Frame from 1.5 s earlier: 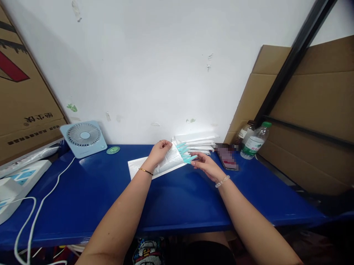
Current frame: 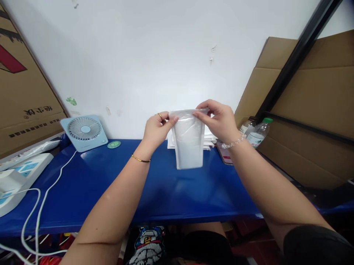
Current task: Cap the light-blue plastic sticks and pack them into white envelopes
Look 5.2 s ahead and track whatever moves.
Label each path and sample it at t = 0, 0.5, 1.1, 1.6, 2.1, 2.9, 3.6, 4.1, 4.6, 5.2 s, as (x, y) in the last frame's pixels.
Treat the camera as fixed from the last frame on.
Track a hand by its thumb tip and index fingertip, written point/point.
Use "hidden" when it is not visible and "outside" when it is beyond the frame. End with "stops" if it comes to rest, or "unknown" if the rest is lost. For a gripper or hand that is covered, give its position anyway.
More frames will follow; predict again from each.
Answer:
white padded envelope: (189, 138) (176, 180) (181, 162) (159, 150) (149, 141) stops
white padded envelope: (196, 131) (196, 131) (196, 131) (196, 131) (196, 131) (167, 154) (168, 144) (142, 128) (138, 136) (133, 152)
bunch of light-blue sticks: hidden hidden hidden hidden hidden hidden (189, 166) (173, 165) (172, 169) (168, 175)
left hand: (179, 119)/(176, 124) (172, 199)/(169, 205) (157, 172)/(143, 161) (144, 154)/(131, 149) (139, 144)/(135, 139) (166, 144)/(163, 143) (162, 126)/(151, 119) (145, 105)/(132, 93) (145, 114)/(136, 104) (157, 160)/(159, 141)
right hand: (196, 114)/(197, 114) (186, 197)/(183, 194) (190, 171)/(189, 174) (179, 149)/(179, 151) (176, 146)/(174, 140) (183, 164)/(180, 161) (180, 174)/(179, 152) (180, 171)/(177, 161) (181, 174)/(175, 165) (179, 180)/(172, 170)

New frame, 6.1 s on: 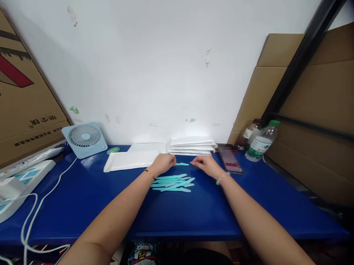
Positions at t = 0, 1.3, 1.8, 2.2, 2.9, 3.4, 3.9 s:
left hand: (175, 164)/(175, 166) (173, 171)/(169, 169) (177, 166)/(175, 167) (176, 168)/(176, 164) (176, 167)/(176, 170) (172, 172)/(172, 166) (180, 172)/(179, 172)
right hand: (193, 163)/(193, 165) (198, 161)/(198, 164) (193, 164)/(193, 165) (188, 173)/(189, 173) (189, 168)/(190, 169) (194, 170)/(193, 170) (189, 172)/(192, 172)

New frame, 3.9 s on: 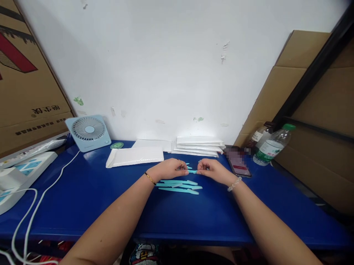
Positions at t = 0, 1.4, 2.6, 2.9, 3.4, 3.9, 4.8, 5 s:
light-blue plastic stick: hidden (180, 192) (180, 192) (180, 192) (180, 192) (178, 191) (180, 159) (180, 158)
light-blue plastic stick: hidden hidden (184, 187) (183, 187) (186, 167) hidden hidden hidden
clear plastic cap: hidden hidden hidden hidden hidden hidden (211, 153) (202, 156)
left hand: (188, 172)/(186, 172) (177, 167)/(175, 163) (179, 171)/(180, 166) (180, 172)/(182, 164) (184, 167)/(183, 168) (179, 173)/(181, 166) (183, 157)/(183, 164) (183, 158)/(182, 163)
right hand: (197, 173)/(200, 173) (203, 165)/(205, 165) (198, 181)/(198, 178) (197, 189)/(198, 187) (200, 169)/(202, 170) (194, 196)/(194, 190) (212, 156)/(211, 153) (207, 158)/(205, 155)

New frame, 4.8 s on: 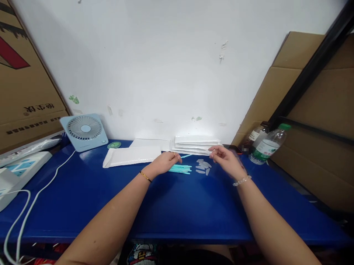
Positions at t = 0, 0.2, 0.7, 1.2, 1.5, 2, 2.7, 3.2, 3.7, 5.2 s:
light-blue plastic stick: (178, 158) (178, 158) (180, 162) (185, 175) (182, 185) stops
light-blue plastic stick: hidden hidden hidden hidden hidden (178, 164) (179, 165) (183, 173) (178, 179) hidden
clear plastic cap: (209, 152) (200, 155) (198, 160) (201, 171) (196, 187) (196, 187) (196, 187) (196, 187) (196, 187) hidden
left hand: (181, 157)/(181, 164) (182, 158)/(180, 163) (184, 162)/(181, 167) (188, 178)/(187, 178) (183, 175)/(183, 170) (178, 168)/(177, 169) (183, 166)/(180, 167) (184, 174)/(183, 175) (177, 171)/(176, 170) (176, 172)/(175, 170)
right hand: (210, 155)/(209, 152) (205, 157)/(203, 155) (202, 157)/(201, 158) (201, 165)/(199, 165) (209, 173)/(206, 173) (202, 163)/(199, 161) (199, 162)/(198, 163) (196, 170)/(194, 171) (199, 171)/(199, 172) (200, 168)/(199, 167)

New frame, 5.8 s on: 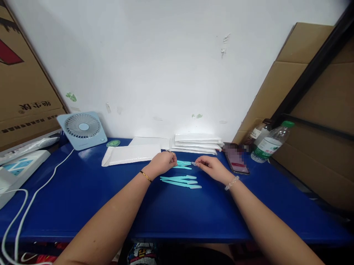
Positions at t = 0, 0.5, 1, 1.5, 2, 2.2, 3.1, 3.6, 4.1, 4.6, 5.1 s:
left hand: (176, 164)/(175, 165) (177, 164)/(176, 166) (182, 175)/(180, 174) (175, 167)/(174, 168) (176, 163)/(174, 163) (177, 162)/(175, 163) (173, 162)/(173, 161) (176, 162)/(173, 165) (179, 161)/(176, 165) (179, 167)/(177, 166) (180, 170)/(177, 170)
right hand: (197, 164)/(196, 166) (197, 164)/(195, 166) (197, 169)/(195, 172) (204, 165)/(202, 166) (201, 159)/(199, 158) (202, 155)/(202, 157) (205, 162)/(206, 162) (202, 163)/(202, 164) (199, 163)/(197, 165) (212, 159)/(211, 159) (204, 165)/(199, 166)

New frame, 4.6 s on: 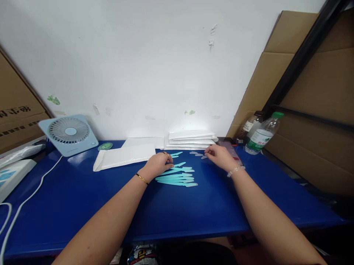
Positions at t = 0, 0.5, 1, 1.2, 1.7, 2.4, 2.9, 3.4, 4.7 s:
left hand: (174, 166)/(172, 165) (175, 168)/(173, 169) (173, 166)/(173, 169) (172, 165)/(173, 169) (176, 165)/(175, 166) (169, 163)/(169, 164) (178, 167)/(177, 169) (170, 160)/(171, 161) (177, 185)/(177, 180)
right hand: (207, 154)/(206, 155) (199, 161)/(194, 163) (193, 163)/(190, 165) (192, 164)/(190, 166) (195, 160)/(192, 161) (195, 159)/(194, 161) (189, 165)/(188, 167) (193, 158)/(191, 159) (186, 184)/(184, 179)

